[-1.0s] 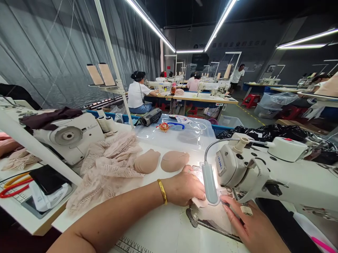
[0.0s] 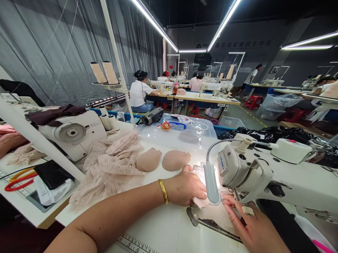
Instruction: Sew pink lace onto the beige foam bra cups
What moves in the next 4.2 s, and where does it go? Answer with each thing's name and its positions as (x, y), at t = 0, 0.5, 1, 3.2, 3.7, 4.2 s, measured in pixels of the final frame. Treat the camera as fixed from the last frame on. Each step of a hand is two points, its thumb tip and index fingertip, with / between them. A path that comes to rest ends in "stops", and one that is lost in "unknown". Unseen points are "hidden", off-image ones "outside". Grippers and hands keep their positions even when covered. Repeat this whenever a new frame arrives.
beige foam bra cup with pink lace: (210, 193) (208, 193) (203, 186) (196, 186) stops
left hand: (192, 196)/(197, 200) (195, 200)/(194, 201) (202, 216)/(196, 216) (138, 212)/(152, 199) (148, 248)/(144, 246) (147, 231)/(147, 232)
right hand: (228, 210)/(232, 220) (228, 212)/(223, 203) (222, 219)/(213, 217) unknown

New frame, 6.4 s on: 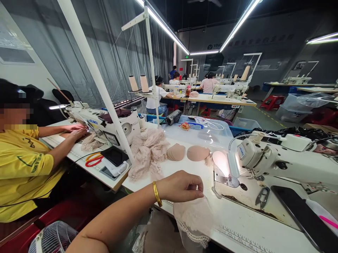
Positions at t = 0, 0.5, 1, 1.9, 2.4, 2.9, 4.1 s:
pink lace piece: (193, 219) (195, 218) (198, 203) (199, 203) (200, 203) (213, 182) (213, 177)
left hand: (202, 198)/(199, 196) (207, 201)/(203, 198) (191, 171)/(191, 165) (197, 185)/(193, 183) (200, 190)/(193, 183) (207, 178)/(203, 175) (219, 183)/(217, 184)

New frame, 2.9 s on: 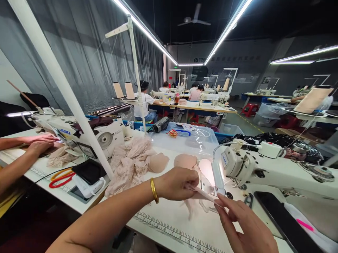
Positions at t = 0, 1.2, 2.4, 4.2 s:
pink lace piece: (200, 197) (202, 189) (212, 196) (197, 212)
left hand: (194, 194)/(189, 190) (207, 197)/(205, 198) (212, 194)/(208, 192) (183, 187)/(197, 197)
right hand: (221, 209)/(217, 197) (226, 203)/(215, 203) (226, 202)/(216, 194) unknown

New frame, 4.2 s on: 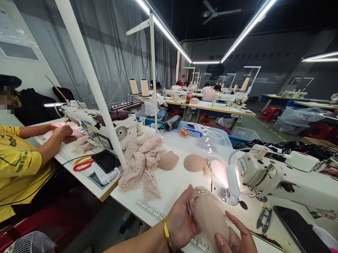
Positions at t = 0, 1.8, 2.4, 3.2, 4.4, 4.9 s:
pink lace piece: (208, 214) (234, 232) (224, 214) (224, 213) (230, 200) (233, 201)
beige foam bra cup: (211, 221) (234, 232) (226, 206) (225, 204) (225, 188) (226, 189)
left hand: (194, 186)/(208, 199) (225, 250)/(218, 240) (221, 220)/(217, 217) (220, 214)/(216, 211) (213, 190)/(213, 195) (220, 194)/(218, 200)

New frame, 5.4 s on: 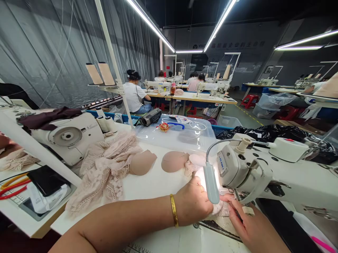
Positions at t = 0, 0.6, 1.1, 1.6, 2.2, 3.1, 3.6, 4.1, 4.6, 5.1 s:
pink lace piece: (217, 205) (204, 200) (212, 213) (209, 204) (212, 206) (213, 203) (214, 203) (213, 201) (209, 195) (205, 187)
beige foam bra cup: (207, 193) (205, 200) (207, 214) (209, 211) (213, 210) (213, 205) (214, 205) (213, 202) (209, 195) (204, 185)
right hand: (229, 207)/(222, 198) (221, 218)/(210, 205) (233, 219)/(213, 205) (229, 217)/(213, 204) (228, 214)/(212, 197) (230, 211)/(217, 196) (236, 206)/(230, 201) (236, 212)/(225, 203) (229, 219)/(216, 215) (223, 212)/(212, 200)

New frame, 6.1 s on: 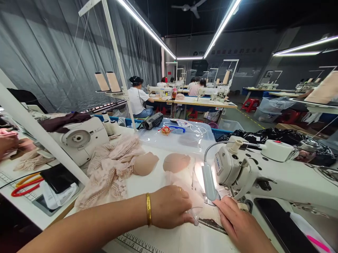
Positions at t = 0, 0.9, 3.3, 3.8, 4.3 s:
pink lace piece: (187, 193) (200, 189) outside outside (170, 237)
beige foam bra cup: (189, 195) (200, 189) outside outside (168, 228)
dark metal thread snips: hidden hidden hidden (184, 238) (223, 234)
left hand: (189, 224)/(179, 214) (202, 202)/(198, 202) outside/(168, 248) outside/(191, 243) (152, 189)/(153, 173)
right hand: (221, 211)/(212, 203) (220, 212)/(210, 201) (258, 231)/(238, 220) (190, 252)/(189, 245) (231, 244)/(228, 225)

